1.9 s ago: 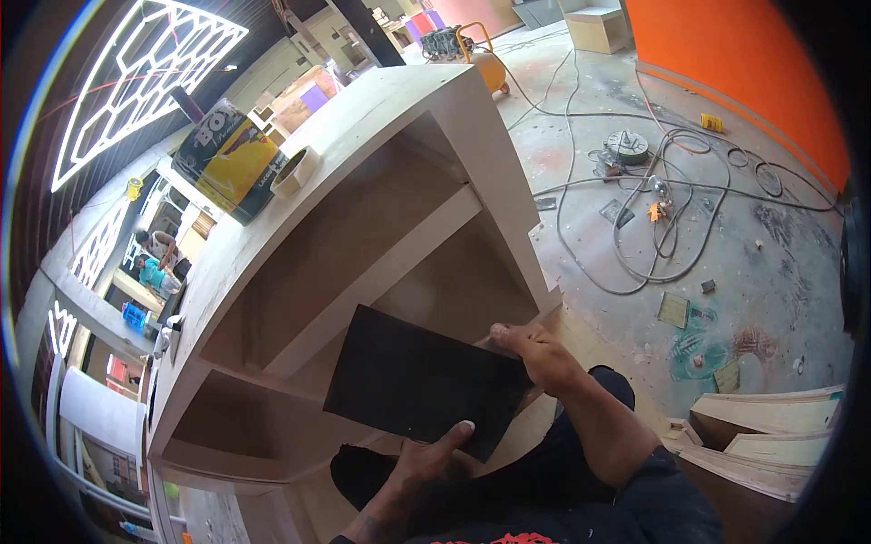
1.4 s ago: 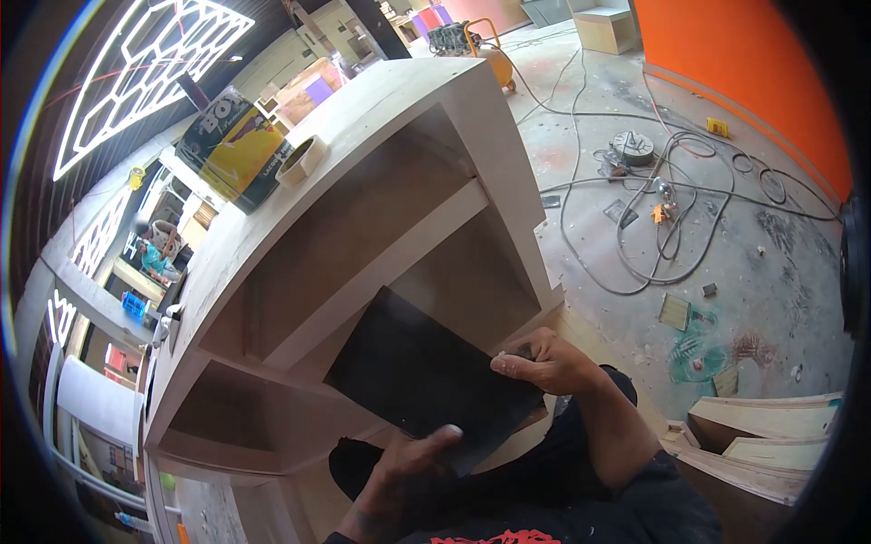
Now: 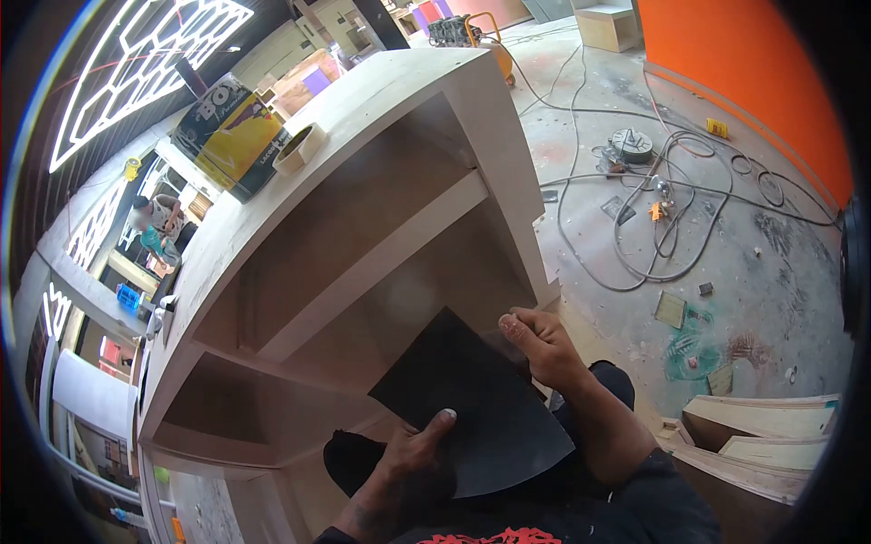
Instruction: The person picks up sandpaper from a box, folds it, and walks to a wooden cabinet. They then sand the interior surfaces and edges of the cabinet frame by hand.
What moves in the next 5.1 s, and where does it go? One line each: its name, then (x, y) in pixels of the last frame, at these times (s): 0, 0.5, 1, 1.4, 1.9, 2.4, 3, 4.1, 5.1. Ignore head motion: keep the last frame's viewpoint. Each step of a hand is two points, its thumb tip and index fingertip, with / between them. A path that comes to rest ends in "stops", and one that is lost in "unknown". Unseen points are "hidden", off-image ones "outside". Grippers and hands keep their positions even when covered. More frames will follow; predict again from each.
black sandpaper sheet with yellow backing: (472, 405) (480, 408) (481, 418) (425, 387) (448, 397) (447, 384) (395, 294) (420, 304) (450, 293)
curled sandpaper sheet with yellow backing: hidden hidden hidden hidden (424, 373) (365, 369) (250, 350) (181, 294) (188, 294)
flat metal scraper blade: (508, 347) (515, 349) (516, 321) (617, 266) (563, 349) (551, 350) stops
left hand: (444, 405)/(449, 398) (451, 414)/(455, 416) (456, 423)/(454, 403) (407, 395)/(398, 381) (434, 391)/(413, 400) (431, 381)/(426, 378) (188, 403)/(187, 378) (155, 316)/(166, 342) (324, 460)/(332, 466)
right hand: (511, 314)/(517, 340) (518, 308)/(525, 335) (546, 285)/(537, 304) (658, 255)/(646, 253) (572, 352)/(578, 351) (510, 342)/(510, 325) (415, 333)/(417, 328) (448, 310)/(445, 305) (475, 307)/(468, 299)

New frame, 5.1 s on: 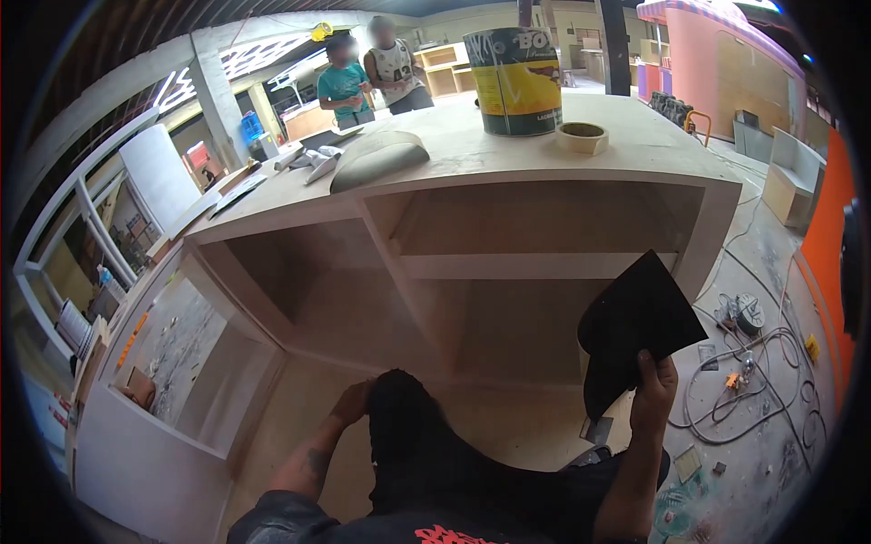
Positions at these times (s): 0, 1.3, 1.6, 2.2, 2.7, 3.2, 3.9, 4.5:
black sandpaper sheet with yellow backing: (634, 329) (552, 363) (548, 379) (540, 366) (518, 372) (525, 395) (540, 385) (546, 374)
left hand: (375, 383)/(373, 392) (499, 388)/(507, 343) (517, 416)/(537, 386) (507, 376)/(520, 362) (512, 366)/(518, 359) (510, 384)/(517, 369) (521, 409)/(531, 384) (522, 399)/(529, 390)
right hand: (645, 351)/(641, 342) (568, 382)/(584, 356) (564, 378)/(582, 355) (553, 385)/(546, 376) (559, 392)/(561, 369) (556, 431)/(545, 391) (558, 395)/(574, 376) (581, 381)/(581, 367)

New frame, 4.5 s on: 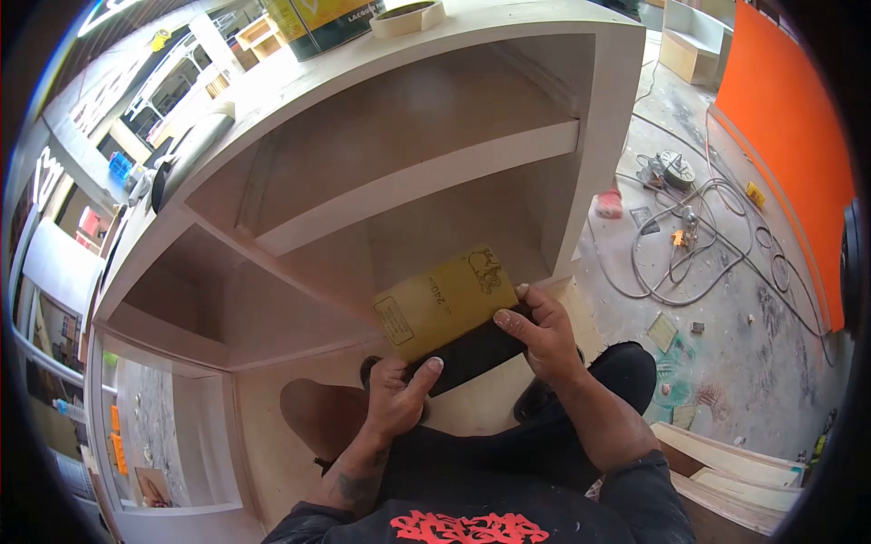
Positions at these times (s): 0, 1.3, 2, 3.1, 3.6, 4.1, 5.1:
black sandpaper sheet with yellow backing: (452, 320) (442, 339) (448, 334) (426, 322) (423, 314) (426, 310) (426, 300)
left hand: (435, 360)/(441, 343) (410, 349)/(397, 301) (436, 366)/(441, 352) (415, 342)/(422, 340) (407, 336)/(416, 334) (409, 329)/(419, 326) (416, 333)/(427, 330)
right hand: (500, 315)/(495, 296) (490, 322)/(486, 322) (488, 320)/(491, 327) (488, 314)/(476, 323) (469, 337)/(472, 353) (453, 353)/(466, 369) (451, 369)/(455, 373)

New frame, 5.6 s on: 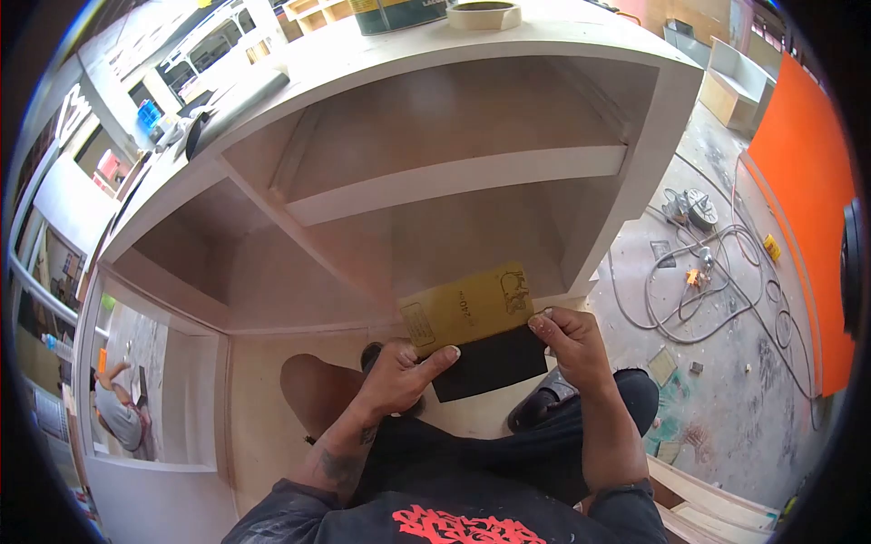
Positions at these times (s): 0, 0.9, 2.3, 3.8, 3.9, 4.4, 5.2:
black sandpaper sheet with yellow backing: (474, 330) (462, 322) (455, 300) (457, 303) (456, 302) (475, 329) (497, 379)
left hand: (452, 352)/(460, 345) (441, 339)/(449, 332) (438, 315)/(446, 320) (435, 327)/(443, 325) (434, 328)/(442, 327) (455, 350)/(458, 341) (427, 378)/(451, 349)
right hand: (533, 322)/(533, 338) (526, 323)/(520, 337) (461, 363)/(461, 382) (528, 312)/(512, 336) (531, 312)/(514, 333) (527, 322)/(522, 318) (528, 351)/(520, 354)

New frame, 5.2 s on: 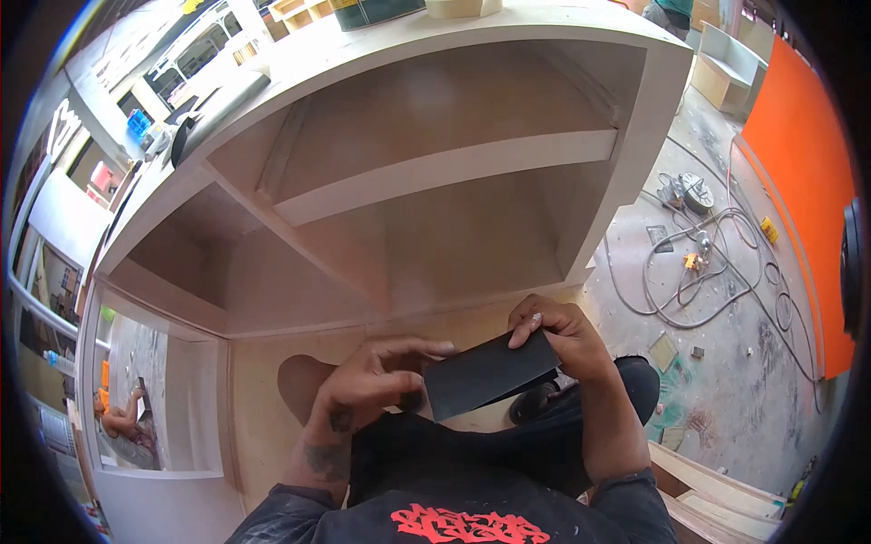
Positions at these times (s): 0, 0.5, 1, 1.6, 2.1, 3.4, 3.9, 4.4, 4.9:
black sandpaper sheet with yellow backing: (491, 373) (490, 376) (493, 377) (466, 370) (477, 347) (475, 341) (467, 303) (478, 310) (489, 304)
left hand: (420, 375)/(443, 344) (475, 369)/(469, 387) (477, 366)/(479, 380) (446, 321)/(457, 337) (483, 352)/(465, 327) (487, 382)/(482, 344) (458, 343)/(465, 360) (467, 341)/(476, 350) (448, 316)/(460, 322)
right hand: (523, 344)/(514, 347) (522, 332)/(507, 318) (511, 341)/(517, 345) (493, 326)/(492, 342) (489, 324)/(490, 332) (509, 314)/(506, 307) (519, 302)/(517, 290) (488, 334)/(486, 333) (496, 333)/(490, 323)

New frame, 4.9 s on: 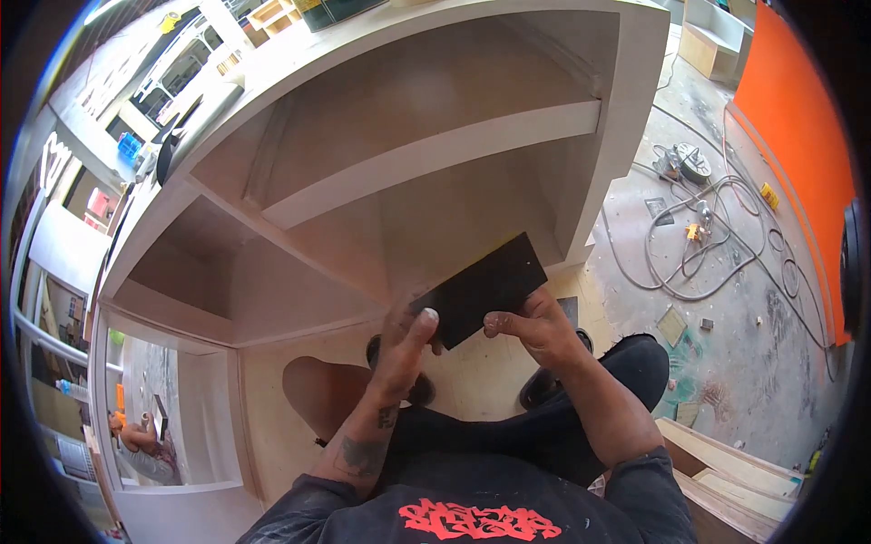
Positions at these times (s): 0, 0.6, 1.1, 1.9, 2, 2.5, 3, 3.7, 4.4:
black sandpaper sheet with yellow backing: (479, 290) (476, 338) (473, 346) (455, 370) (456, 380) (449, 316) (449, 383) (444, 85) (294, 158)
left hand: (437, 306)/(452, 311) (449, 330)/(453, 317) (455, 338)/(452, 329) (458, 380)/(463, 365) (460, 383)/(467, 376) (454, 339)/(468, 345) (460, 416)/(470, 412) (420, 369)/(428, 324) (455, 331)/(452, 306)
right hand: (488, 318)/(482, 309) (499, 314)/(496, 308) (497, 323)/(495, 317) (469, 356)/(460, 352) (464, 363)/(455, 356) (450, 357)/(447, 313) (433, 399)/(415, 346) (450, 105)/(437, 68) (300, 165)/(312, 144)

